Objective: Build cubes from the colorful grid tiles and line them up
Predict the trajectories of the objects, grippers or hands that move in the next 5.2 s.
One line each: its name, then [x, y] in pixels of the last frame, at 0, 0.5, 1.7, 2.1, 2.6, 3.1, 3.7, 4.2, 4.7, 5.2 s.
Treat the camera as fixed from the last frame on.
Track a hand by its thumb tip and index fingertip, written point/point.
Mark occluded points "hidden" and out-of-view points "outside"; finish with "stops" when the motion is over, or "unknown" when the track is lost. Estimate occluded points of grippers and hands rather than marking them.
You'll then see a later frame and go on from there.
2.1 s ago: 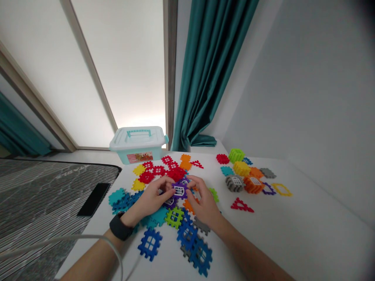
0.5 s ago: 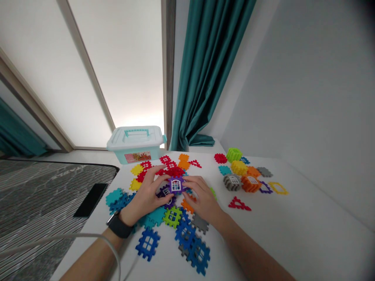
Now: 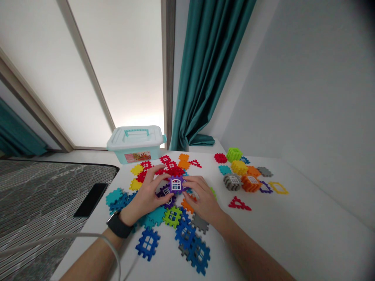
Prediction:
purple tile with white window: [176, 184] [176, 185] [178, 194] [177, 194] [175, 195] [180, 190] [179, 186] [180, 186] [187, 179] [217, 174]
left hand: [169, 191]/[171, 178] [169, 191]/[171, 178] [173, 185]/[171, 194] [173, 185]/[170, 194] [172, 185]/[170, 193] [175, 195]/[175, 192] [174, 195]/[174, 181] [173, 194]/[175, 179] [182, 188]/[183, 174] [211, 183]/[211, 170]
right hand: [186, 191]/[181, 187] [186, 192]/[180, 187] [183, 186]/[181, 189] [181, 190]/[179, 188] [181, 192]/[178, 190] [189, 193]/[182, 192] [182, 194]/[179, 184] [183, 194]/[181, 181] [197, 186]/[192, 175] [225, 184]/[223, 171]

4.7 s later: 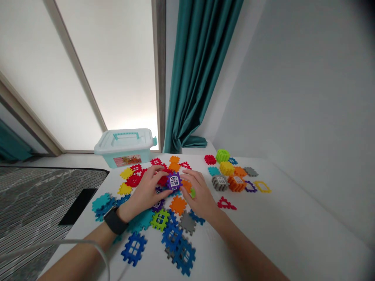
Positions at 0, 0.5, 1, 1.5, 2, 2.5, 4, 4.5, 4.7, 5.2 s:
purple tile with white window: [174, 181] [203, 176] [224, 185] [255, 185] [251, 184] [249, 184] [253, 185] [252, 186] stops
left hand: [170, 190]/[170, 176] [198, 185]/[198, 172] [221, 194]/[220, 180] [216, 193]/[219, 186] [215, 195]/[218, 188] [214, 196]/[218, 189] [215, 197]/[219, 191] stops
right hand: [184, 188]/[179, 177] [210, 185]/[208, 173] [224, 194]/[224, 181] [255, 194]/[256, 186] [255, 193]/[254, 188] [252, 193]/[252, 188] [250, 191]/[248, 182] [241, 189]/[236, 182] [241, 189]/[237, 181] [242, 192]/[241, 179]

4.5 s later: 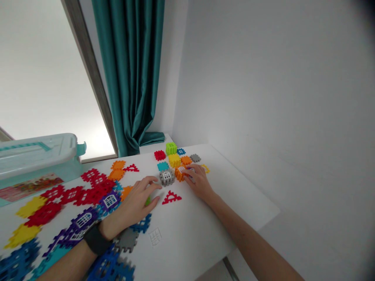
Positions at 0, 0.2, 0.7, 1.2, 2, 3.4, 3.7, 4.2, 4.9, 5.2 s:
left hand: [157, 197]/[162, 190] [157, 197]/[162, 190] [157, 198]/[162, 191] [157, 198]/[162, 190] [156, 198]/[162, 190] [75, 214]/[86, 206] [80, 218]/[90, 205] [77, 213]/[88, 208] [88, 210]/[91, 194] [85, 209]/[89, 191]
right hand: [185, 177]/[181, 173] [185, 178]/[181, 172] [187, 180]/[185, 168] [187, 180]/[185, 170] [189, 181]/[184, 174] [99, 200]/[96, 191] [99, 197]/[103, 189] [107, 199]/[108, 196] [110, 203]/[109, 199] [110, 204]/[108, 198]

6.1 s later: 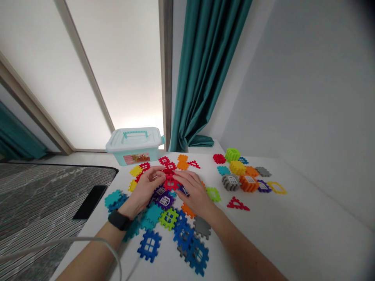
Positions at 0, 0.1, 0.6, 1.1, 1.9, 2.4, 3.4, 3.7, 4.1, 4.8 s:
red grid tile: [170, 183] [171, 183] [172, 183] [175, 181] [175, 182] [177, 179] [175, 184] [177, 180] [174, 182] [177, 179]
left hand: [167, 178]/[165, 170] [167, 178]/[165, 170] [170, 183]/[170, 175] [171, 190]/[170, 176] [170, 190]/[170, 175] [168, 185]/[167, 182] [165, 182]/[167, 181] [170, 188]/[170, 176] [170, 189]/[169, 177] [171, 187]/[169, 180]
right hand: [177, 190]/[171, 177] [177, 191]/[171, 178] [180, 192]/[173, 181] [182, 191]/[176, 181] [184, 190]/[177, 173] [182, 189]/[180, 173] [181, 192]/[178, 177] [181, 189]/[180, 176] stops

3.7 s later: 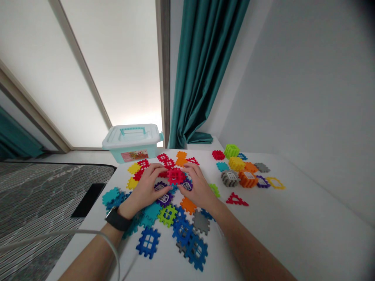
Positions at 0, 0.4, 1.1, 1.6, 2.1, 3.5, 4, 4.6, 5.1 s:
red grid tile: [176, 176] [173, 178] [176, 175] [174, 177] [175, 177] [202, 165] [213, 156] [219, 152] [219, 153]
left hand: [169, 185]/[169, 173] [168, 186]/[168, 174] [170, 184]/[167, 177] [170, 187]/[170, 174] [170, 185]/[168, 173] [196, 173]/[199, 160] [212, 162]/[212, 154] [219, 156]/[217, 151] [220, 156]/[217, 151]
right hand: [180, 186]/[178, 172] [178, 188]/[177, 171] [177, 184]/[179, 171] [180, 181]/[179, 182] [180, 176]/[180, 182] [209, 172]/[207, 162] [240, 164]/[237, 155] [249, 166]/[246, 158] [251, 166]/[248, 159]

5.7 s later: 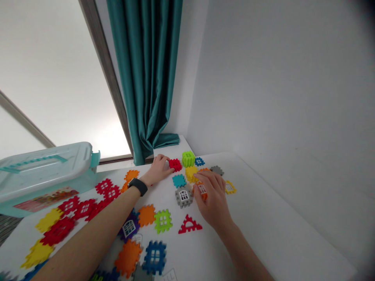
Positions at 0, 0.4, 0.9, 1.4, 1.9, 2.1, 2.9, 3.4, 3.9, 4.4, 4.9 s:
red grid tile: hidden hidden hidden hidden hidden hidden [117, 211] [117, 211] [108, 208] [105, 217] [113, 231]
left hand: [174, 169]/[172, 163] [174, 169]/[172, 163] [174, 170]/[172, 164] [173, 172]/[171, 162] [168, 177]/[168, 168] [162, 186]/[164, 177] [96, 221]/[103, 217] [68, 232]/[80, 222] [73, 232]/[84, 218] [86, 242]/[93, 221] [101, 254]/[101, 228]
right hand: [197, 186]/[193, 176] [197, 186]/[193, 177] [197, 186]/[194, 178] [197, 186]/[193, 178] [187, 191]/[182, 183] [179, 195]/[174, 188] [142, 212]/[136, 208] [128, 221]/[122, 218] [101, 220]/[100, 212] [107, 224]/[100, 230] [113, 235]/[112, 225]

